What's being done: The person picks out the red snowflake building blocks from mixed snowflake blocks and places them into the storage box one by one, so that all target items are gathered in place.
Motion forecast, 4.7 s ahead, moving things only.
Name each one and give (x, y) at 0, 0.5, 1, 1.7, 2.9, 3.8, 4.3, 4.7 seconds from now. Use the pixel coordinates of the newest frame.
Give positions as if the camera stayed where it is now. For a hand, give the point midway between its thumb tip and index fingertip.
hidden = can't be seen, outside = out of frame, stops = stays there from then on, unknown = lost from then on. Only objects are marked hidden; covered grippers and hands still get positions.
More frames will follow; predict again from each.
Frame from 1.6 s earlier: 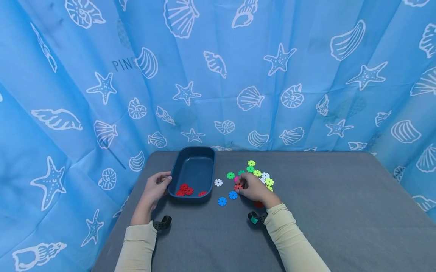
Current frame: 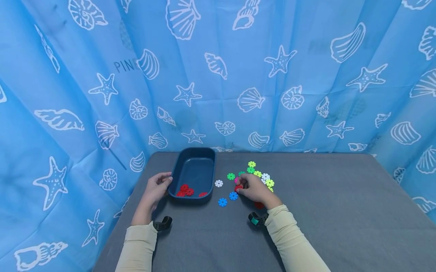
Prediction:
red snowflake block: (238, 188) (238, 188) (237, 187) (235, 183) (225, 179) (213, 181) (209, 182) (209, 190)
right hand: (241, 189) (242, 188) (240, 187) (240, 182) (230, 177) (219, 179) (215, 179) (213, 181)

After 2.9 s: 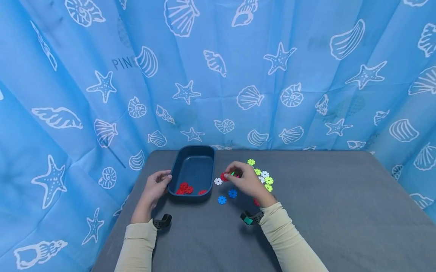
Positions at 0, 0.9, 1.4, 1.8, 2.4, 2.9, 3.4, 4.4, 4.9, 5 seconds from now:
red snowflake block: (224, 177) (212, 180) (208, 180) (208, 188) stops
right hand: (229, 175) (218, 177) (214, 177) (212, 179) (219, 179) (235, 177) (248, 181) (256, 192) (260, 195) (260, 195)

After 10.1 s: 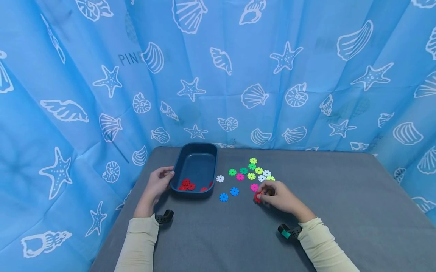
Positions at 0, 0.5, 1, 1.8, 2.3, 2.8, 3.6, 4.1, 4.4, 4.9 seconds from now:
red snowflake block: (258, 198) (258, 196) (255, 194) (245, 188) (241, 185) (234, 181) (223, 178) (217, 177) (213, 177) (210, 176)
right hand: (262, 196) (262, 193) (259, 191) (250, 186) (245, 184) (240, 180) (229, 176) (222, 175) (219, 175) (216, 174)

